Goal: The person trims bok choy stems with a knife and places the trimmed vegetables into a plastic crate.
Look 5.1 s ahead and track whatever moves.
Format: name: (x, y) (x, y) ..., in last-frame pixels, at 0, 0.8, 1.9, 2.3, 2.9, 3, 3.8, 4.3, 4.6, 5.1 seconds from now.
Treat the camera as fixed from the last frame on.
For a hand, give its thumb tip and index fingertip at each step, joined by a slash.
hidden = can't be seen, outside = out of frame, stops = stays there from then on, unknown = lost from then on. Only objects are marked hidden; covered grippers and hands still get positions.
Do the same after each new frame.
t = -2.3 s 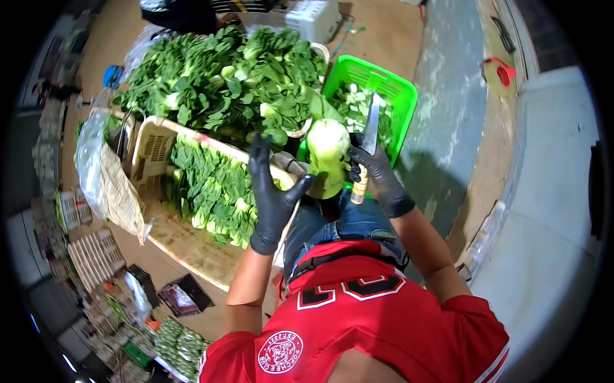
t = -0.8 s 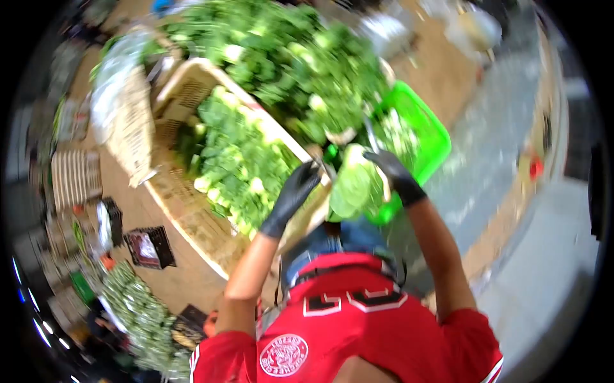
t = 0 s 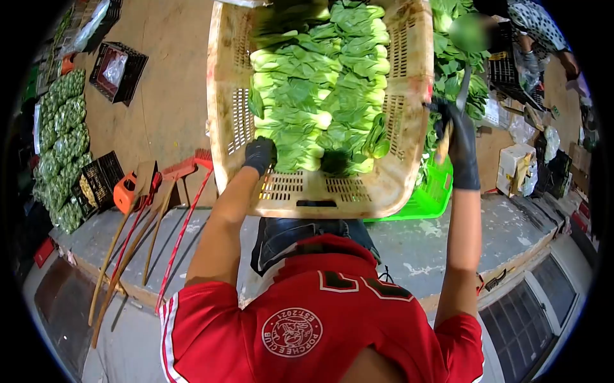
knife with wooden handle: (459, 105) (436, 219) (443, 253) (455, 261) (465, 211) (457, 194) (477, 116) (436, 213) (437, 218) (471, 234)
bok choy: (293, 121) (311, 111) (432, 245) (425, 234) (426, 227) (419, 209) hidden hidden hidden hidden
bok choy: hidden hidden hidden hidden hidden hidden hidden (373, 139) (371, 145) (470, 239)
left hand: (273, 154)/(270, 149) (326, 133)/(326, 111) (436, 265)/(457, 245) (448, 245)/(455, 228) (463, 216)/(458, 204) (436, 194)/(430, 178) (441, 331)/(475, 317) (387, 141)/(393, 127) (366, 139)/(367, 131) (454, 241)/(475, 220)
right hand: (451, 105)/(437, 101) (429, 220)/(421, 216) (434, 256)/(437, 254) (448, 259)/(456, 252) (457, 218)/(460, 200) (448, 203)/(443, 187) (471, 114)/(459, 108) (429, 213)/(419, 210) (428, 220)/(420, 215) (462, 236)/(462, 224)

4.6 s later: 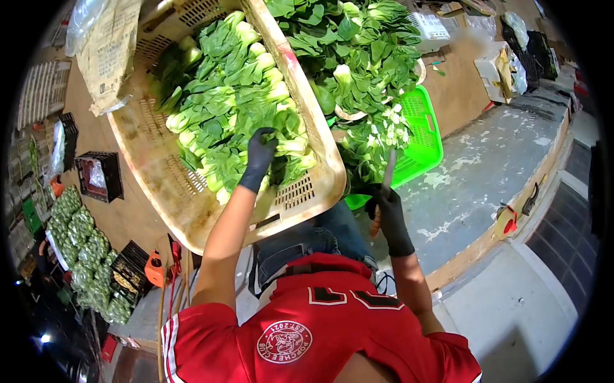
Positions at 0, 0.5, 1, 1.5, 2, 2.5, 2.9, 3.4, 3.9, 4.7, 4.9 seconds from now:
knife with wooden handle: (387, 182) (425, 186) (451, 203) (425, 221) (451, 240) (467, 226) (435, 140) (350, 53) (417, 199) (360, 213) (395, 238)
bok choy: (276, 146) (404, 203) (430, 224) (440, 226) (450, 229) (452, 234) (409, 160) hidden hidden hidden hidden
bok choy: hidden hidden hidden hidden hidden hidden hidden (271, 131) (278, 112) (303, 191) (362, 202)
left hand: (276, 141)/(275, 132) (375, 217)/(383, 177) (418, 206)/(418, 192) (419, 224)/(427, 204) (432, 223)/(435, 208) (415, 197)/(407, 178) (310, 175)/(305, 160) (247, 168)/(242, 155) (300, 136)/(297, 118) (310, 211)/(279, 137) (379, 221)/(361, 159)
right hand: (374, 190)/(364, 189) (403, 198)/(404, 181) (441, 214)/(436, 216) (427, 230)/(431, 232) (441, 238)/(442, 237) (460, 231)/(456, 210) (421, 140)/(418, 135) (331, 67)/(316, 70) (405, 201)/(395, 199) (360, 225)/(370, 221) (405, 241)/(414, 240)

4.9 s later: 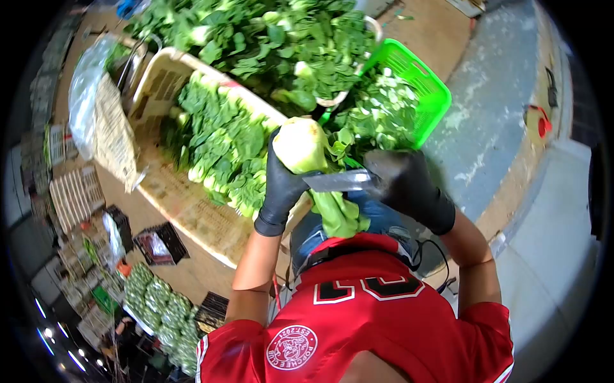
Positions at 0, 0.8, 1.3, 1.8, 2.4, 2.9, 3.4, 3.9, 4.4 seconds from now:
knife with wooden handle: (347, 180) (418, 162) (422, 132) (363, 128) (127, 30) (333, 97) (364, 139) (332, 173) (405, 165)
bok choy: (312, 163) (394, 180) (368, 168) (354, 171) (101, 44) hidden hidden hidden hidden
bok choy: hidden hidden hidden hidden (259, 171) (273, 161) (262, 159) (291, 182) (409, 171)
left hand: (327, 171)/(289, 128) (399, 189)/(402, 154) (379, 135)/(385, 128) (334, 160)/(328, 139) (229, 187)/(226, 180) (286, 151)/(282, 143) (282, 151)/(270, 139) (320, 173)/(298, 153) (398, 184)/(391, 156)
right hand: (362, 178)/(372, 174) (415, 172)/(416, 174) (412, 144)/(409, 132) (354, 147)/(347, 135) (114, 34)/(119, 40) (327, 108)/(327, 120) (356, 148)/(350, 158) (342, 175)/(347, 166) (408, 166)/(413, 165)

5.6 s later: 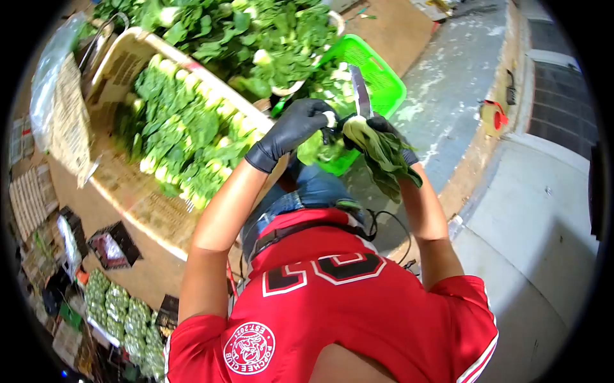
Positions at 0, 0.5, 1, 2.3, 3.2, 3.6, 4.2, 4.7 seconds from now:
knife with wooden handle: (362, 101) (342, 66) outside (352, 154) (392, 121) (429, 115) outside (306, 81)
bok choy: (377, 151) (339, 98) hidden hidden hidden hidden hidden hidden
bok choy: hidden hidden (216, 166) (340, 148) (347, 148) (390, 146) outside hidden
left hand: (330, 119)/(336, 119) (290, 117)/(291, 106) (209, 160)/(205, 155) (345, 160)/(336, 128) (369, 130)/(361, 123) (338, 101)/(338, 101) (202, 169)/(192, 162) (220, 149)/(216, 141)
right hand: (366, 121)/(349, 127) (341, 82)/(327, 84) (114, 1)/(120, 5) (361, 151)/(370, 152) (391, 131)/(400, 116) (419, 124)/(407, 115) outside (298, 97)/(298, 103)

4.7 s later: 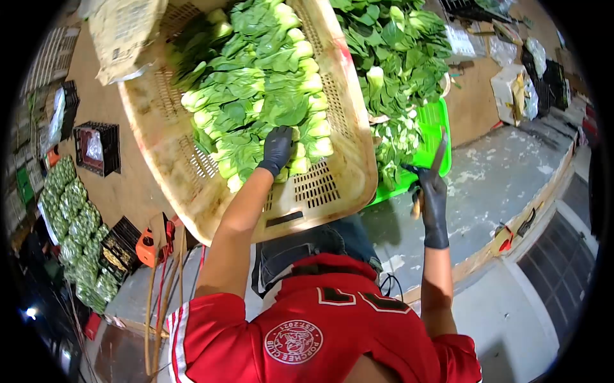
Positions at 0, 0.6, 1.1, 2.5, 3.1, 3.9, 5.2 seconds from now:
knife with wooden handle: (436, 165) (424, 208) (399, 233) (449, 221) (450, 193) (461, 183) (460, 250)
bok choy: (285, 139) (280, 148) (395, 226) (421, 250) (418, 213) (438, 212) (420, 193)
left hand: (293, 141)/(293, 131) (286, 157)/(286, 136) (395, 234)/(401, 208) (442, 239)/(433, 239) (413, 200)/(413, 192) (419, 184)/(423, 172) (421, 194)/(430, 181)
right hand: (422, 172)/(415, 174) (414, 209)/(405, 208) (406, 238)/(414, 235) (437, 233)/(437, 223) (440, 205)/(428, 193) (433, 205)/(428, 183) (443, 252)/(451, 241)

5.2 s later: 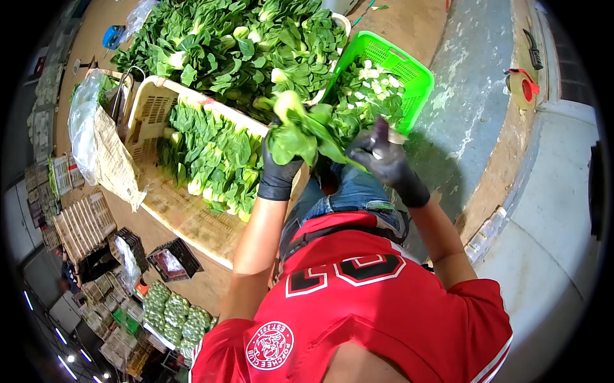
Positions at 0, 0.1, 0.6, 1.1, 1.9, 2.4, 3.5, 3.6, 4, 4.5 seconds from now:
knife with wooden handle: (381, 136) (408, 130) (413, 103) (377, 93) (360, 135) (362, 136) (369, 122) (371, 133) (367, 153) (363, 157)
bok choy: (297, 129) (285, 125) (301, 135) (309, 142) (313, 124) (271, 116) hidden hidden hidden hidden
bok choy: hidden hidden hidden hidden hidden hidden (238, 139) (238, 139) (238, 139) (198, 173)
left hand: (297, 130)/(299, 114) (270, 126)/(279, 109) (286, 120)/(303, 107) (291, 125)/(302, 113) (296, 113)/(305, 99) (249, 115)/(265, 102) (244, 144)/(238, 134) (247, 130)/(245, 122) (256, 136)/(252, 126) (170, 184)/(184, 153)
right hand: (352, 154)/(353, 138) (372, 151)/(372, 133) (380, 123)/(378, 119) (359, 115)/(365, 109) (339, 140)/(351, 121) (364, 156)/(365, 144) (365, 139)/(364, 126) (368, 149)/(367, 138) (363, 163)/(364, 156) (353, 171)/(354, 179)

